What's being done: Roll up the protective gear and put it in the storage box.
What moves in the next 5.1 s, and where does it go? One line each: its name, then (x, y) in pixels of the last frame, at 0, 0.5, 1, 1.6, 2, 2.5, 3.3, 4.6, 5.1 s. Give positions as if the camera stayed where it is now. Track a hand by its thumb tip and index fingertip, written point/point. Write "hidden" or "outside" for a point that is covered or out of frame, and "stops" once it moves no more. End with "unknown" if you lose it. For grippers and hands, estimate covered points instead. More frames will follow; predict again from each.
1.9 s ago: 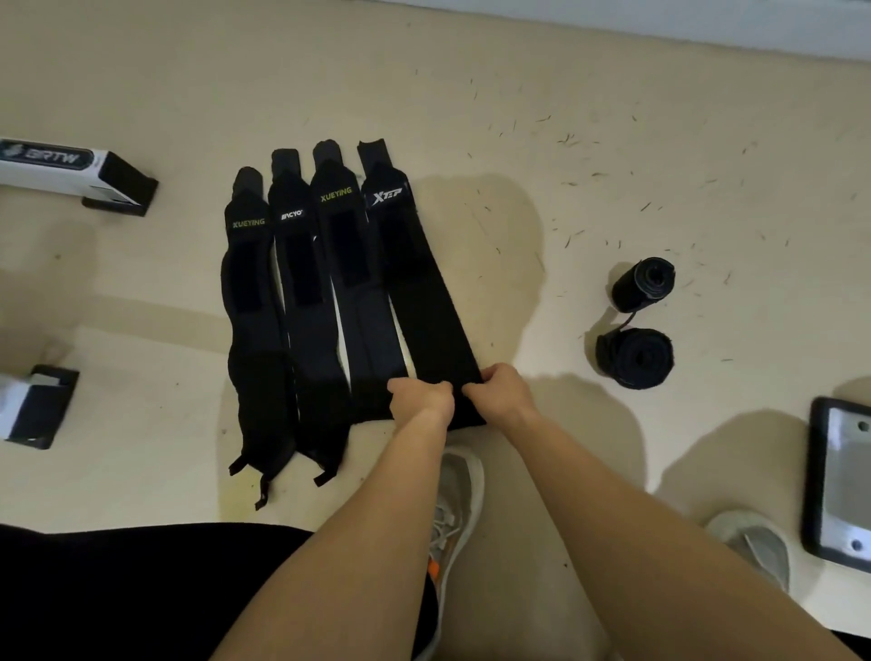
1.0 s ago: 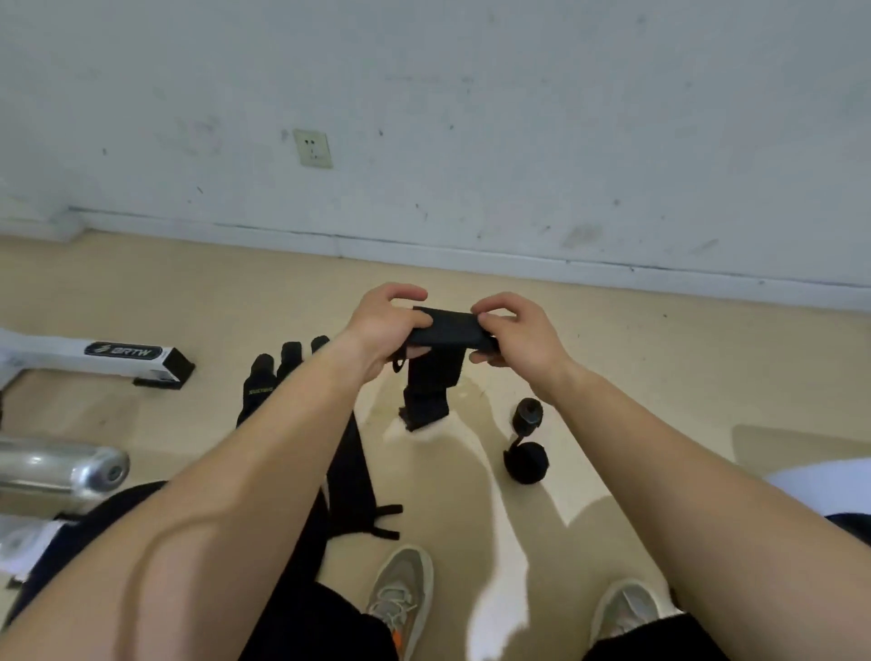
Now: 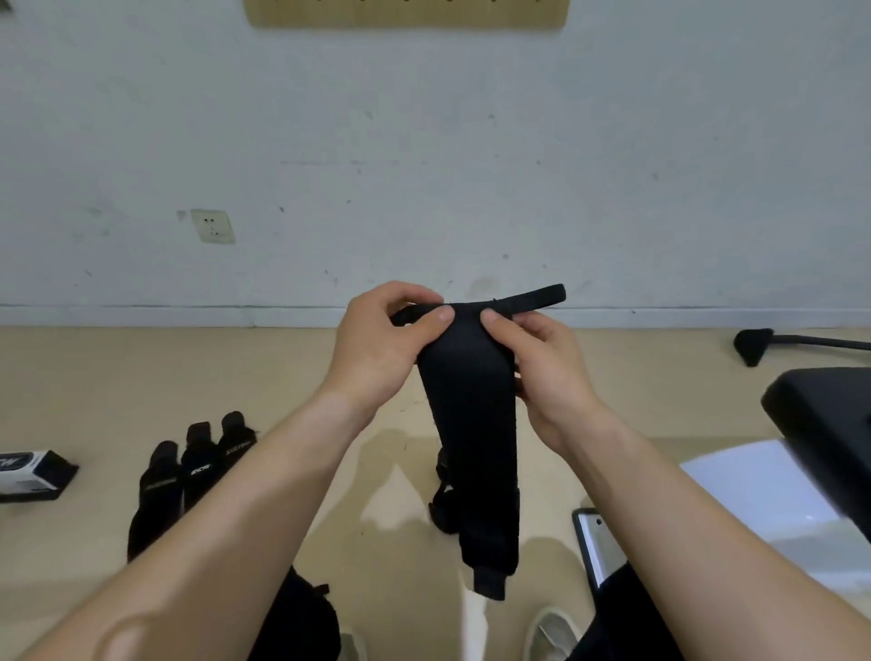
black wrist wraps with white XTEP logo: (476, 416) (484, 406) (479, 410) (456, 408) (455, 410) (463, 417) (450, 417) (465, 417) (445, 407)
left hand: (448, 309)/(443, 302) (459, 302)/(432, 294) (455, 310)/(439, 299) (443, 310)/(447, 311) (442, 307)/(447, 305) (458, 320)/(458, 306) (457, 324)/(458, 310) (466, 319)/(461, 316) (455, 331)/(455, 308)
right hand: (485, 313)/(474, 326) (505, 310)/(492, 324) (492, 311)/(481, 319) (494, 296)/(490, 266) (485, 301)/(476, 278) (478, 316)/(474, 305) (471, 317)/(463, 311) (480, 319)/(469, 310) (470, 315)/(463, 315)

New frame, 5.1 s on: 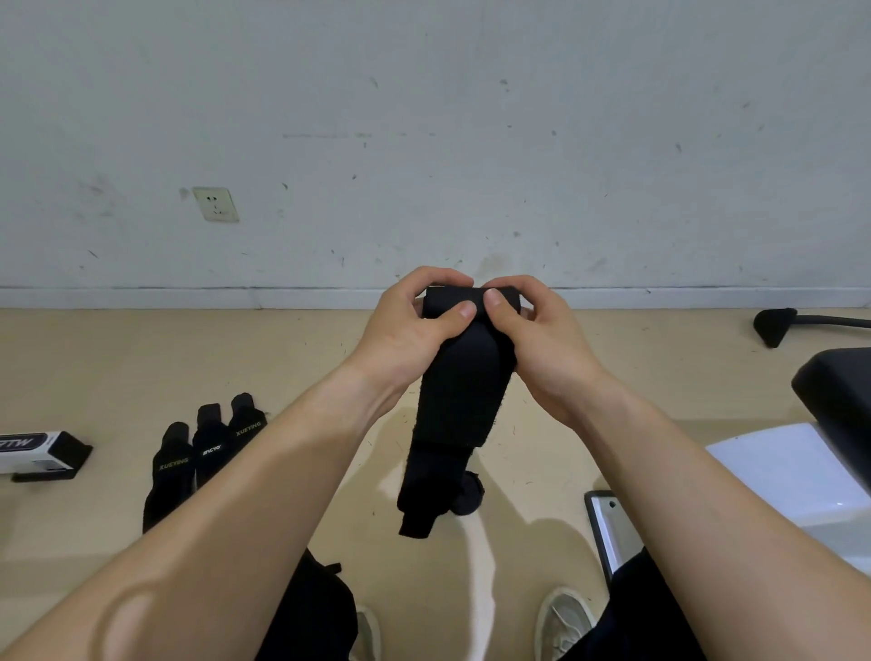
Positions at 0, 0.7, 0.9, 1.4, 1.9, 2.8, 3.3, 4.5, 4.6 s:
black wrist wraps with white XTEP logo: (460, 388) (467, 382) (465, 380) (467, 376) (462, 375) (469, 372) (459, 366) (468, 374) (467, 370)
left hand: (470, 309)/(470, 285) (468, 309)/(463, 285) (476, 280)/(473, 299) (470, 310)/(465, 281) (471, 299)/(463, 281) (471, 297)/(461, 278) (467, 297)/(458, 275) (468, 278)/(467, 284) (465, 280)/(461, 276)
right hand: (486, 291)/(478, 292) (490, 281)/(478, 294) (489, 293)/(478, 288) (488, 279)/(479, 283) (487, 276)/(480, 280) (487, 282)/(482, 274) (486, 272)/(476, 281) (497, 276)/(491, 251) (495, 272)/(486, 256)

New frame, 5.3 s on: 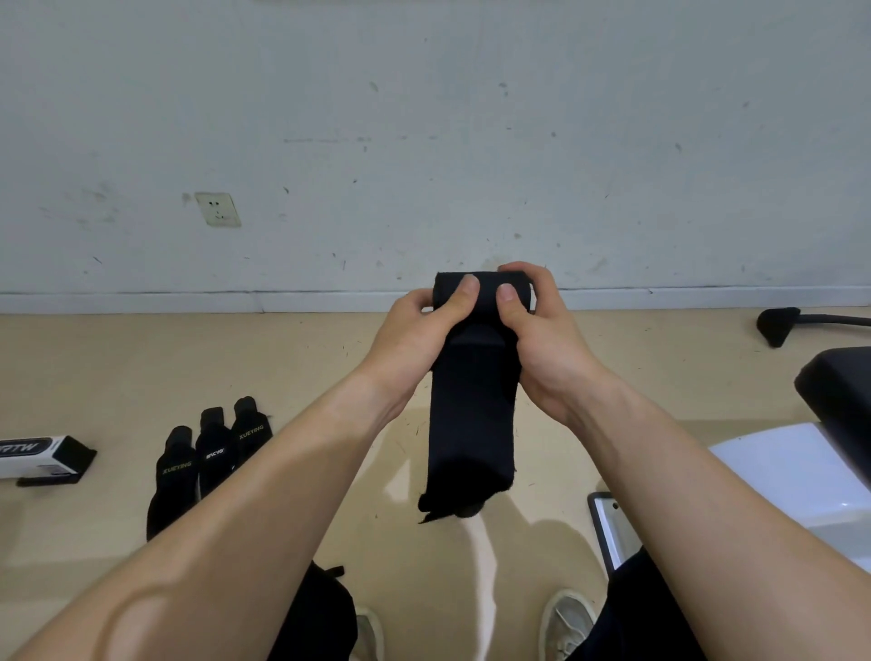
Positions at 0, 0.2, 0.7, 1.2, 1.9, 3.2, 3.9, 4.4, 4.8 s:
black wrist wraps with white XTEP logo: (475, 371) (469, 380) (478, 389) (463, 377) (479, 373) (469, 348) (457, 347) (448, 353) (445, 354)
left hand: (482, 280)/(474, 297) (462, 285)/(460, 289) (469, 291)/(461, 292) (459, 308)/(450, 286) (477, 275)/(483, 297) (465, 306)/(453, 275) (448, 281)/(456, 289) (458, 311)/(456, 282) (451, 305)/(448, 280)
right hand: (498, 287)/(494, 270) (491, 282)/(489, 262) (487, 291)/(486, 271) (488, 269)/(468, 283) (498, 287)/(496, 277) (492, 273)/(474, 279) (468, 296)/(482, 255) (478, 291)/(472, 288) (522, 311)/(514, 334)

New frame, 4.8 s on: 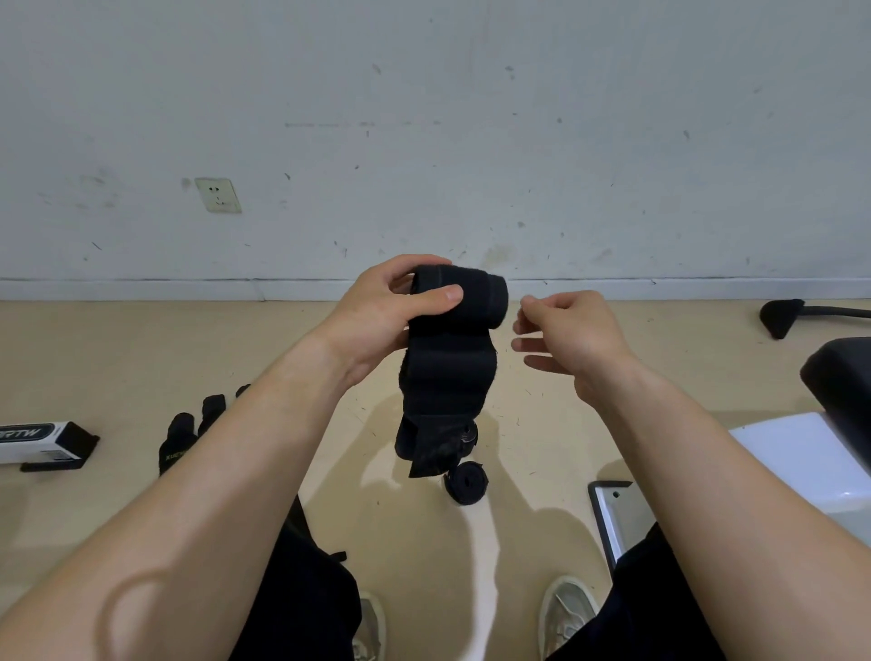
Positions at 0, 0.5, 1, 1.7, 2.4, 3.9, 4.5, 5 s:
black wrist wraps with white XTEP logo: (450, 341) (434, 317) (435, 304) (448, 299) (449, 300) (421, 285) (474, 306) (503, 312)
left hand: (457, 290)/(454, 265) (402, 252)/(392, 247) (397, 241)/(405, 235) (433, 277)/(420, 234) (420, 252)/(424, 247) (417, 265)/(407, 236) (468, 313)/(467, 271) (484, 275)/(512, 278)
right hand: (529, 297)/(520, 320) (461, 337)/(461, 349) (455, 370)/(452, 356) (470, 334)/(451, 308) (474, 340)/(459, 306) (475, 340)/(470, 335) (517, 273)/(519, 276) (547, 252)/(551, 259)

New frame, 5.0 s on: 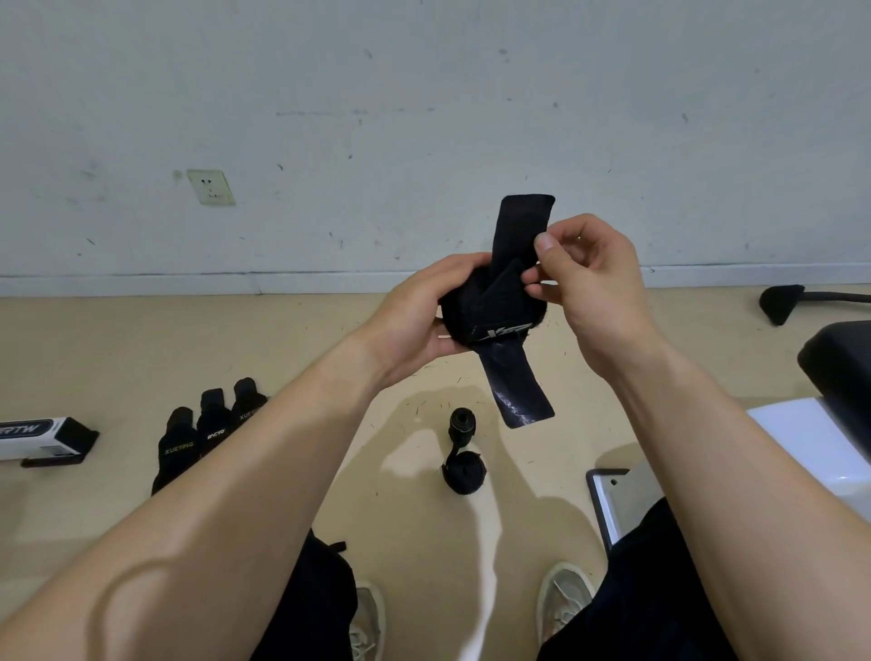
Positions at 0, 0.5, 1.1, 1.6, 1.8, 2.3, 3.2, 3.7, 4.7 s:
black wrist wraps with white XTEP logo: (494, 300) (490, 298) (497, 304) (493, 317) (488, 314) (431, 269) (484, 286) (487, 293) (448, 395)
left hand: (475, 263)/(504, 266) (496, 309)/(501, 277) (499, 334)/(481, 266) (491, 347)/(498, 274) (497, 333)/(494, 274) (416, 244)/(422, 246) (470, 267)/(476, 271) (489, 252)/(477, 276) (427, 357)/(436, 363)
right hand: (538, 238)/(541, 245) (523, 258)/(527, 252) (511, 270)/(512, 270) (506, 278)/(498, 259) (508, 258)/(499, 261) (503, 325)/(468, 312) (500, 263)/(501, 261) (489, 260)/(516, 242) (454, 362)/(443, 372)

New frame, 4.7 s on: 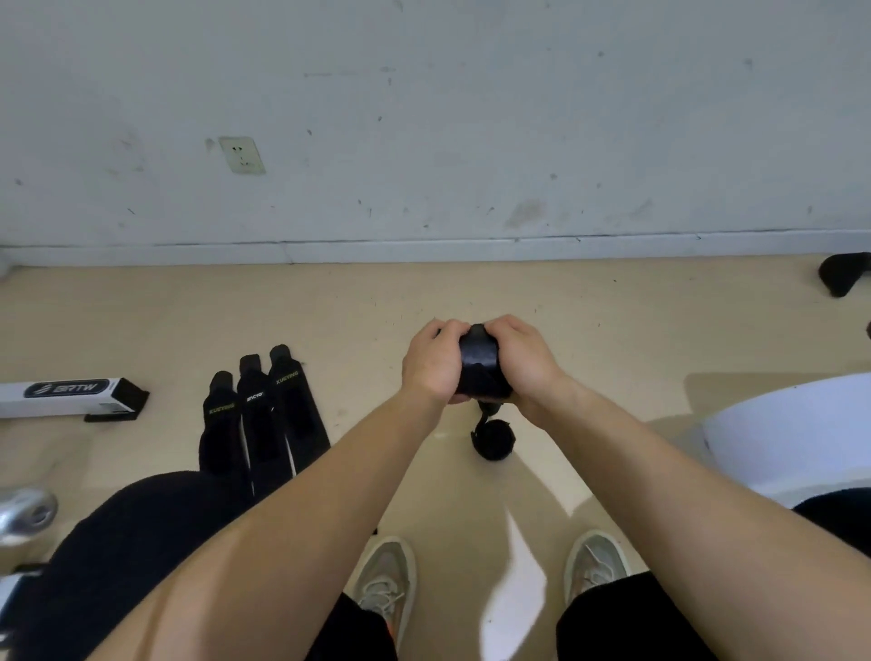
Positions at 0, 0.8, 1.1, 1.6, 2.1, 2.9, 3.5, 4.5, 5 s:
black wrist wraps with white XTEP logo: (480, 363) (443, 387) (443, 396) (436, 402) stops
black wrist wraps with yellow logo: (302, 425) (302, 425) (302, 425) (302, 425) (302, 437) (321, 424) (343, 376) (407, 302) (434, 317)
left hand: (460, 324)/(469, 330) (425, 387)/(430, 387) (431, 403)/(440, 405) (379, 445)/(376, 443) (328, 499)/(300, 505) (334, 475)/(319, 490) (334, 341)/(335, 338) (393, 254)/(373, 221) (408, 244)/(407, 237)
right hand: (487, 330)/(475, 340) (426, 379)/(456, 368) (438, 401)/(451, 390) (415, 419)/(422, 399) (338, 490)/(346, 475) (352, 476)/(360, 474) (352, 348)/(358, 351) (423, 230)/(415, 255) (432, 228)/(425, 227)

